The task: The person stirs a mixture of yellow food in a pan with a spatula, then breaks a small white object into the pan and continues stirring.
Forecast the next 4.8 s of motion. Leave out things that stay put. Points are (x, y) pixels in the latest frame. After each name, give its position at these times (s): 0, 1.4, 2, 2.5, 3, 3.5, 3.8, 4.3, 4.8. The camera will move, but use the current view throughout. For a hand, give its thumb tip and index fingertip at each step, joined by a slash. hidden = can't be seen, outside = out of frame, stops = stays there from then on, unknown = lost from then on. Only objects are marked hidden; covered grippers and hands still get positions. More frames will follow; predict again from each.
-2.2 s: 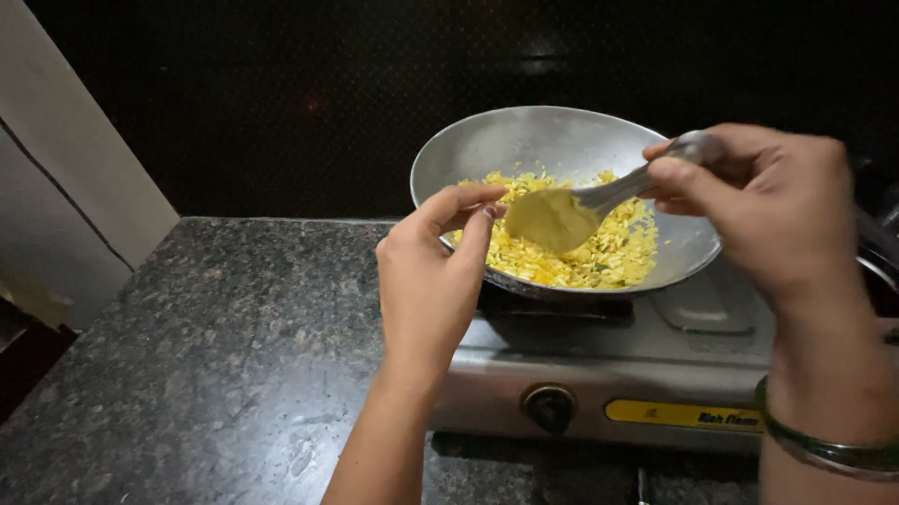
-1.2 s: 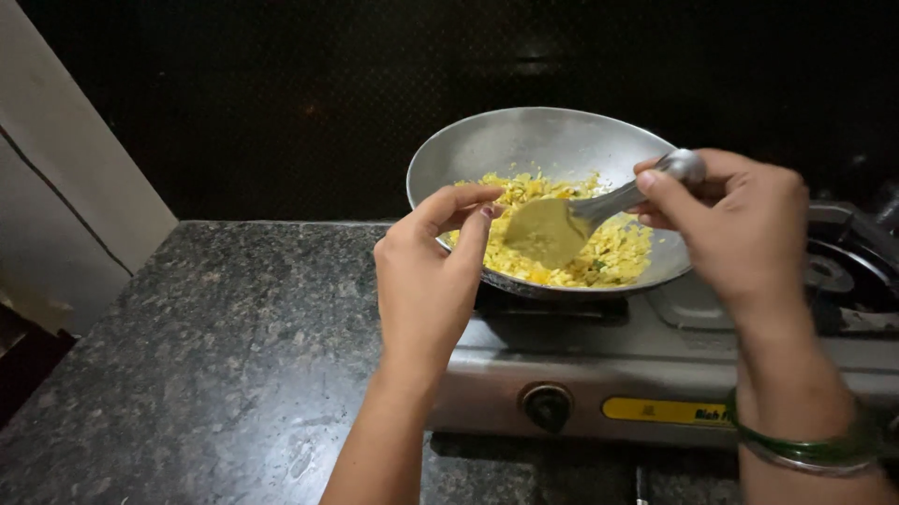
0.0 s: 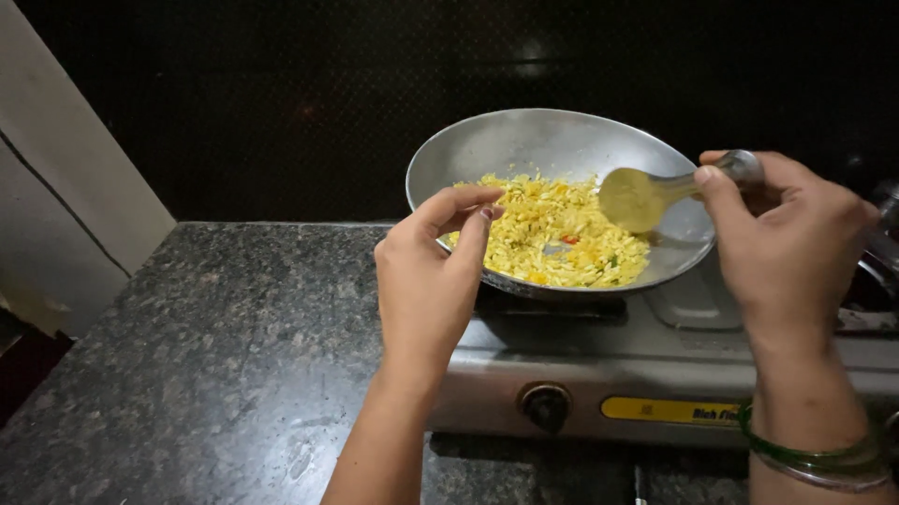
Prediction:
metal spatula: (673, 188) (645, 226) (613, 192) (604, 206) (615, 162) (589, 216) (562, 210) (619, 185) (652, 216)
right hand: (711, 165)/(718, 157) (719, 174)/(713, 177) (646, 182)/(648, 173) (649, 180)/(652, 173) (636, 147)/(637, 134) (636, 224)/(626, 198) (620, 210)/(586, 207) (670, 198)/(629, 175) (693, 219)/(688, 201)

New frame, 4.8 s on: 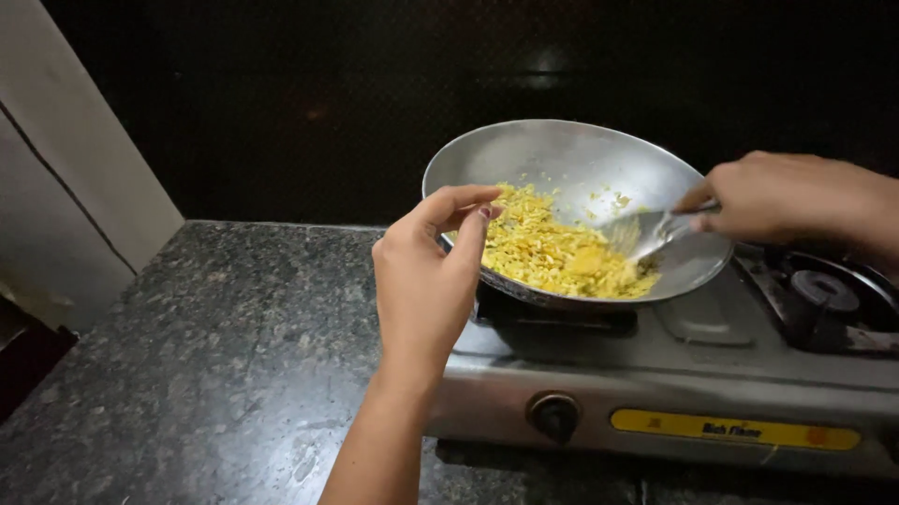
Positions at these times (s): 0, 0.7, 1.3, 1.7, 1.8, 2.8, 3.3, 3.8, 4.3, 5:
metal spatula: (657, 226) (589, 218) (691, 223) (572, 220) (592, 212) (564, 181) (616, 194) (648, 164) (681, 165) (600, 217)
right hand: (698, 230)/(694, 212) (625, 214)/(632, 211) (753, 211)/(745, 192) (613, 216)/(615, 232) (630, 208)/(630, 223) (624, 181)/(580, 168) (720, 165)/(672, 171) (708, 174)/(675, 149) (750, 173)/(714, 145) (622, 206)/(649, 242)

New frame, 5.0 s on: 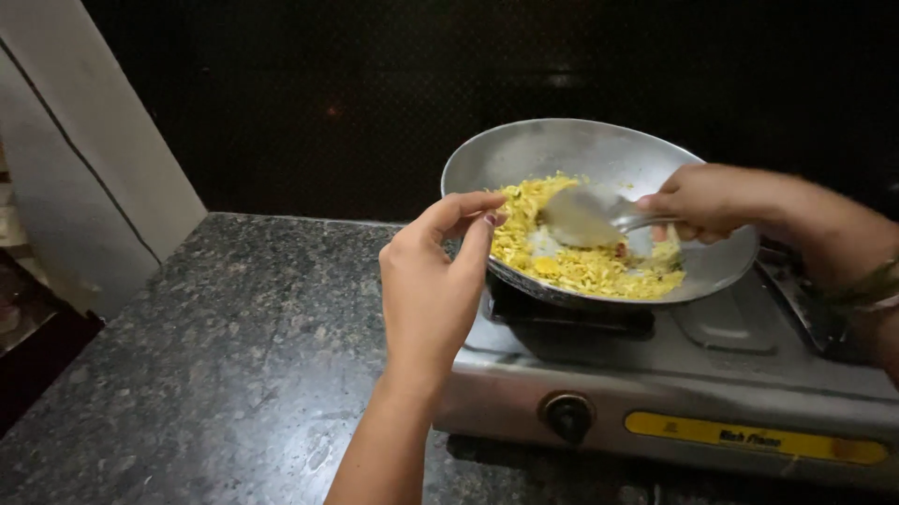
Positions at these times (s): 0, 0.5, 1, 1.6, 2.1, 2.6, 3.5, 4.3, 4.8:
metal spatula: (615, 217) (623, 210) (710, 215) (616, 188) (650, 148) (598, 247) (631, 199) (623, 202) (636, 208)
right hand: (639, 207)/(665, 244) (676, 203)/(699, 196) (764, 205)/(761, 189) (652, 183)/(648, 210) (699, 166)/(705, 143) (645, 246)/(647, 237) (674, 191)/(671, 181) (668, 198)/(663, 189) (690, 196)/(687, 189)

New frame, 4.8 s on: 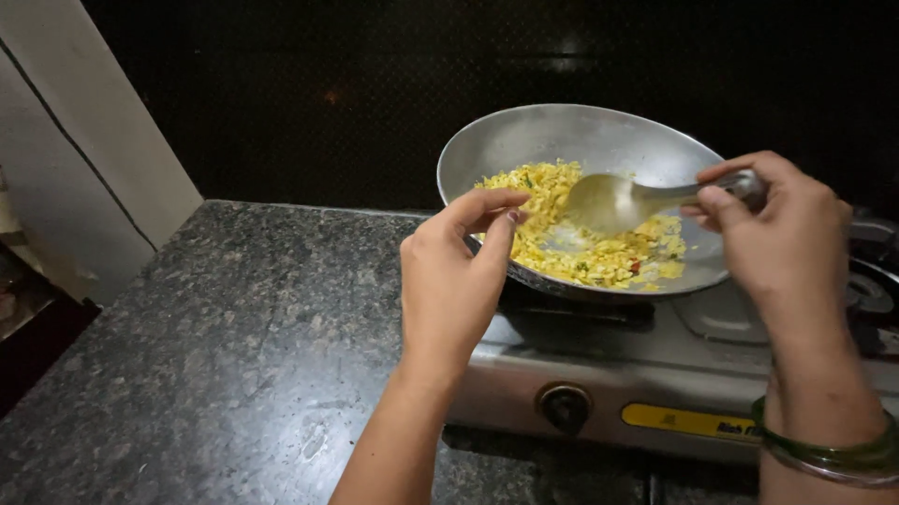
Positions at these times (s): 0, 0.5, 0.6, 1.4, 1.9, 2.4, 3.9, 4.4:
metal spatula: (655, 199) (631, 204) (635, 204) (638, 216) (703, 193) (651, 215) (660, 223) (692, 189)
right hand: (712, 187)/(709, 180) (697, 197)/(693, 183) (711, 189)/(706, 174) (698, 204)/(696, 194) (768, 190)/(768, 178) (737, 195)/(734, 185) (749, 190)/(737, 193) (758, 179)/(757, 174)

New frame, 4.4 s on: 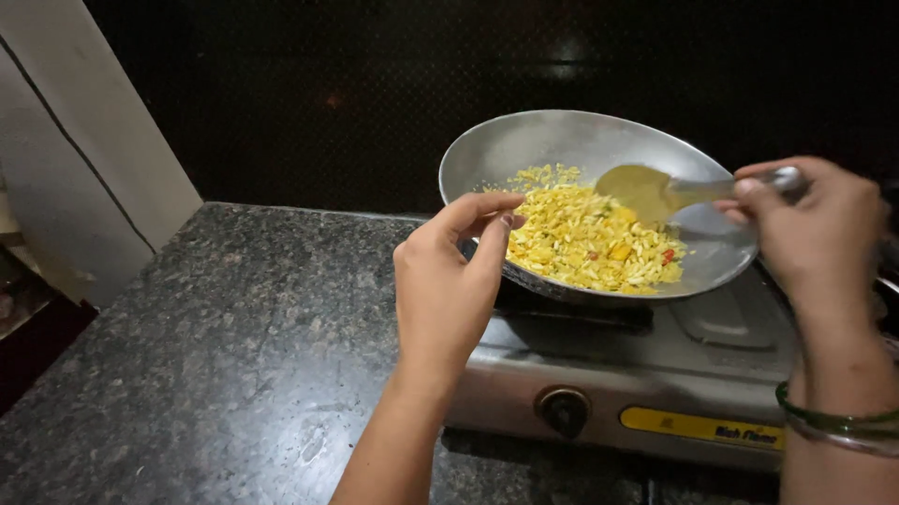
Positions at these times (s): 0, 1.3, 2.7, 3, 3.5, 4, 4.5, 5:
metal spatula: (688, 192) (644, 223) (667, 225) (698, 199) (674, 216) (711, 181) (623, 216) (689, 196)
right hand: (753, 183)/(752, 178) (722, 205)/(716, 203) (758, 187)/(754, 185) (768, 180)/(769, 174) (762, 185)/(758, 182) (769, 178)/(769, 170) (699, 195)/(692, 191) (735, 189)/(738, 184)

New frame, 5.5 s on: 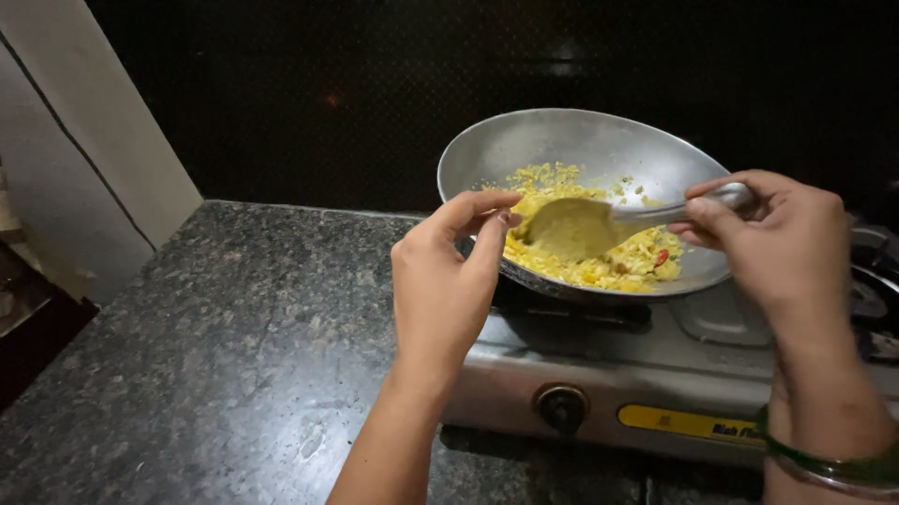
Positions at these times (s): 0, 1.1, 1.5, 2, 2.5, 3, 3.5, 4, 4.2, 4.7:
metal spatula: (632, 220) (651, 199) (643, 214) (698, 192) (652, 216) (726, 200) (649, 228) (721, 215) (653, 229) (680, 204)
right hand: (696, 199)/(695, 194) (707, 178)/(710, 174) (705, 194)/(703, 190) (759, 185)/(762, 175) (737, 193)/(737, 187) (790, 187)/(792, 182) (739, 197)/(739, 192) (781, 201)/(782, 197) (729, 206)/(732, 198) (752, 181)/(751, 175)

